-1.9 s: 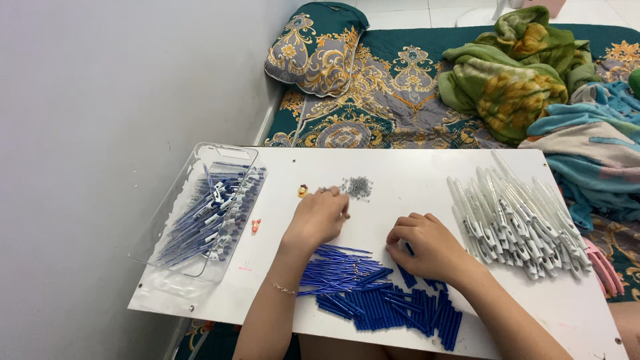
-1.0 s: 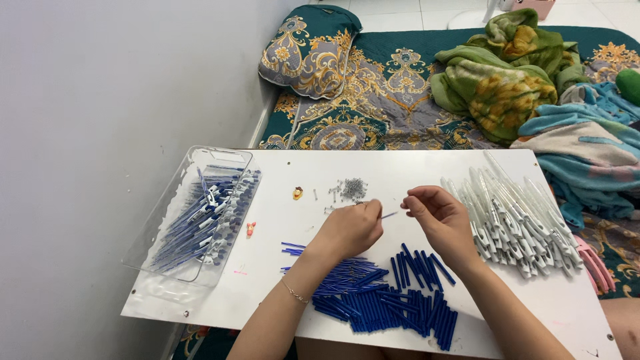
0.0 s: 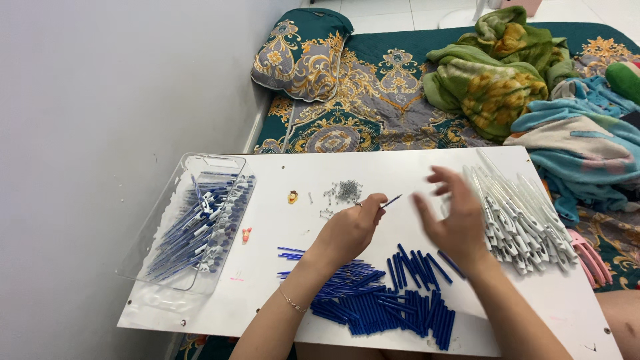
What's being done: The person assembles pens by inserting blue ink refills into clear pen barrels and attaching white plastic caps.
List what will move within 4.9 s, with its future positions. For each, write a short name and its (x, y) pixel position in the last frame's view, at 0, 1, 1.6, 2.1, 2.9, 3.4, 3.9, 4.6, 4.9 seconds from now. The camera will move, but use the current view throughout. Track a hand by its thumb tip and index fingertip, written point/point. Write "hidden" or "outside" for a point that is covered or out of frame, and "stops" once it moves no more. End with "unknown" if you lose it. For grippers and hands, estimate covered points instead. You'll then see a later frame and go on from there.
thin blue ink refill: (390, 202) (393, 204) (385, 215) hidden hidden hidden hidden hidden hidden
clear pen barrel with white clip: hidden (451, 174) (416, 194) (432, 183) (429, 188) (429, 189) (429, 190) (439, 183) (430, 189)
left hand: (376, 212)/(381, 207) (380, 212)/(385, 205) (390, 224)/(388, 194) (388, 238)/(400, 232) (398, 268)/(398, 264) (397, 264)/(409, 261) (391, 267)/(397, 263) (366, 198)/(380, 190) (366, 196)/(379, 189)
right hand: (414, 192)/(431, 168) (457, 170)/(452, 173) (422, 189)/(421, 190) (441, 182)/(435, 187) (438, 183)/(432, 190) (439, 184)/(432, 189) (438, 185)/(428, 188) (445, 181)/(442, 177) (435, 185)/(433, 181)

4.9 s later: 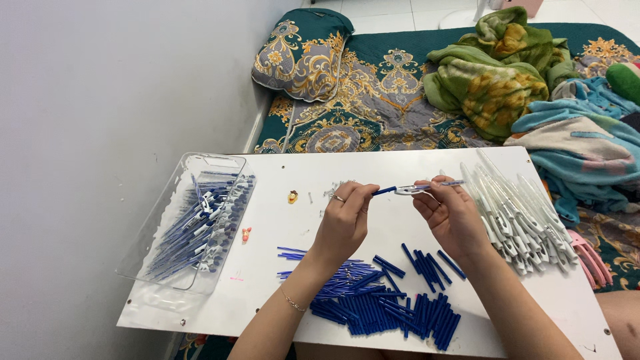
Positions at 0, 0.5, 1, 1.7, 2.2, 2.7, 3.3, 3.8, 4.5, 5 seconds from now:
clear pen barrel with white clip: (430, 187) (434, 185) (433, 188) (433, 191) (433, 195) (433, 197) (434, 198) (432, 198) (432, 200) (432, 206)
dark blue plastic tube: (384, 190) (386, 193) (385, 196) (384, 200) (382, 205) (381, 209) (381, 212) (381, 211) (383, 209) hidden
left hand: (367, 193)/(380, 187) (366, 195)/(379, 189) (370, 197)/(382, 193) (368, 199)/(380, 199) (369, 205)/(381, 206) (367, 206)/(379, 210) (368, 210)/(380, 214) (367, 208)/(376, 217) (381, 210)/(379, 208) (379, 214)/(378, 214)
right hand: (435, 184)/(433, 179) (436, 182)/(437, 178) (433, 188)/(435, 181) (434, 193)/(437, 184) (436, 195)/(440, 186) (433, 200)/(437, 192) (435, 198)/(437, 191) (433, 199)/(435, 192) (432, 202)/(435, 195) (434, 207)/(438, 203)

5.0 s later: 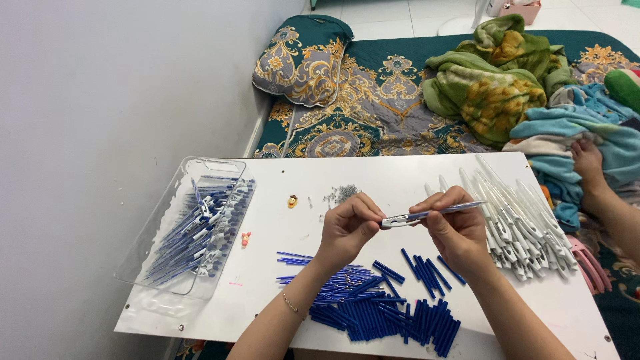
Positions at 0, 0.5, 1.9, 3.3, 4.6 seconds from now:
left hand: (379, 221)/(378, 221) (376, 219)/(374, 220) (391, 223)/(388, 220) (322, 219)/(328, 218) (338, 217)/(336, 212)
right hand: (434, 214)/(438, 209) (427, 220)/(435, 216) (413, 219)/(418, 210) (423, 225)/(431, 218) (361, 269)/(365, 267)

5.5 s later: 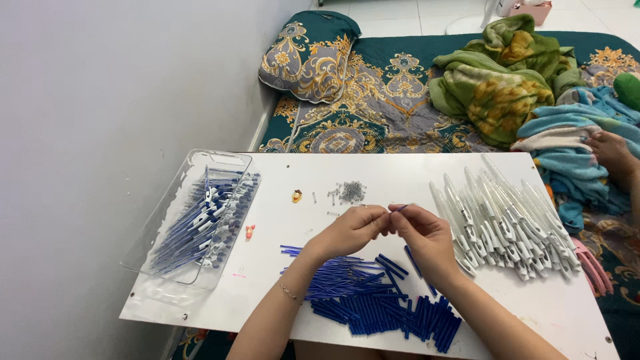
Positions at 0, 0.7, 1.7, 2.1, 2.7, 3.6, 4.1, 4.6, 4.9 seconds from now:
thin blue ink refill: (398, 209) (388, 211) (370, 207) (383, 201) (401, 215) (359, 231) hidden hidden hidden
clear pen barrel with white clip: hidden hidden hidden (445, 188) (445, 196) (345, 196) (298, 183) (289, 168) (339, 191)
dark blue plastic tube: hidden hidden hidden hidden hidden hidden (381, 262) (383, 230) (411, 204)
left hand: (394, 215)/(387, 237) (386, 197)/(394, 196) (369, 189)/(375, 193) (381, 203)/(387, 205) (395, 220)/(402, 222) (341, 185)/(355, 183) (282, 177)/(288, 176) (289, 170)/(298, 168) (359, 189)/(361, 183)
right hand: (392, 216)/(388, 211) (389, 216)/(387, 217) (423, 213)/(430, 212) (432, 196)/(435, 201) (497, 179)/(488, 176) (384, 246)/(382, 240) (383, 263)/(384, 259) (396, 224)/(395, 220) (430, 213)/(431, 210)

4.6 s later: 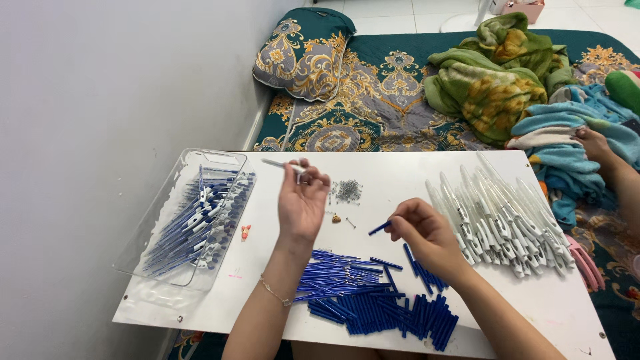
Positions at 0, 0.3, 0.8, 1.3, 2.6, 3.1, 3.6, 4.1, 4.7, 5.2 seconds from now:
clear pen barrel with white clip: (286, 166) (336, 189) (360, 207) (357, 208) (358, 210) (357, 221) (256, 163) hidden hidden hidden
dark blue plastic tube: (381, 227) (409, 202) (431, 200) (427, 201) (409, 210) hidden hidden hidden hidden hidden
left hand: (286, 168)/(295, 166) (357, 187)/(359, 181) (381, 212)/(382, 200) (381, 214)/(382, 204) (388, 217)/(388, 202) (395, 228)/(392, 216) (251, 172)/(248, 156) (208, 199)/(176, 211) (346, 226)/(350, 226) (356, 215)/(356, 209)
right hand: (394, 222)/(392, 217) (428, 210)/(428, 208) (449, 200)/(453, 194) (444, 201)/(449, 194) (409, 213)/(406, 205) (407, 220)/(405, 216) (384, 229)/(381, 210) (372, 243)/(363, 229) (373, 259)/(375, 258) (358, 260)/(359, 253)

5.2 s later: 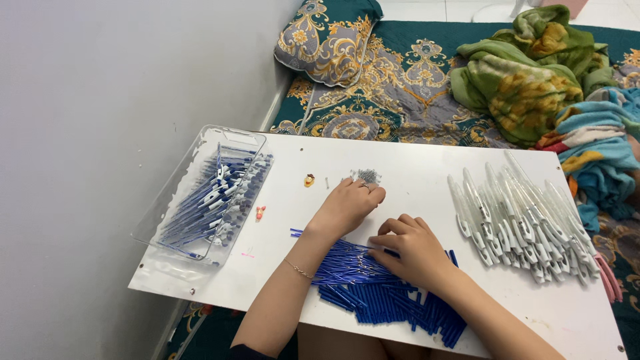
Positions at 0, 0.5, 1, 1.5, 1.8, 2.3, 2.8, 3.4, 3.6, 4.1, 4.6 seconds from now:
thin blue ink refill: hidden (379, 216) (466, 181) (455, 192) (449, 194) (405, 168) (416, 184) (362, 157) stops
clear pen barrel with white clip: hidden hidden hidden hidden hidden hidden (477, 171) (441, 208) (435, 209) (431, 215) (415, 217)
left hand: (373, 206)/(374, 200) (368, 181)/(371, 177) (409, 201)/(408, 197) (416, 207)/(415, 203) (416, 208)/(415, 203) (401, 190)/(401, 189) (406, 199)/(405, 196) (382, 171)/(384, 169) (382, 173)/(384, 170) (374, 169)/(377, 166) (380, 174)/(383, 172)
right hand: (373, 252)/(374, 245) (403, 222)/(398, 217) (444, 192)/(439, 190) (430, 200)/(426, 196) (429, 200)/(426, 197) (447, 205)/(458, 199) (467, 183)/(474, 184) (435, 206)/(451, 212) (428, 211)/(443, 217) (422, 217)/(437, 224) (412, 224)/(428, 234)

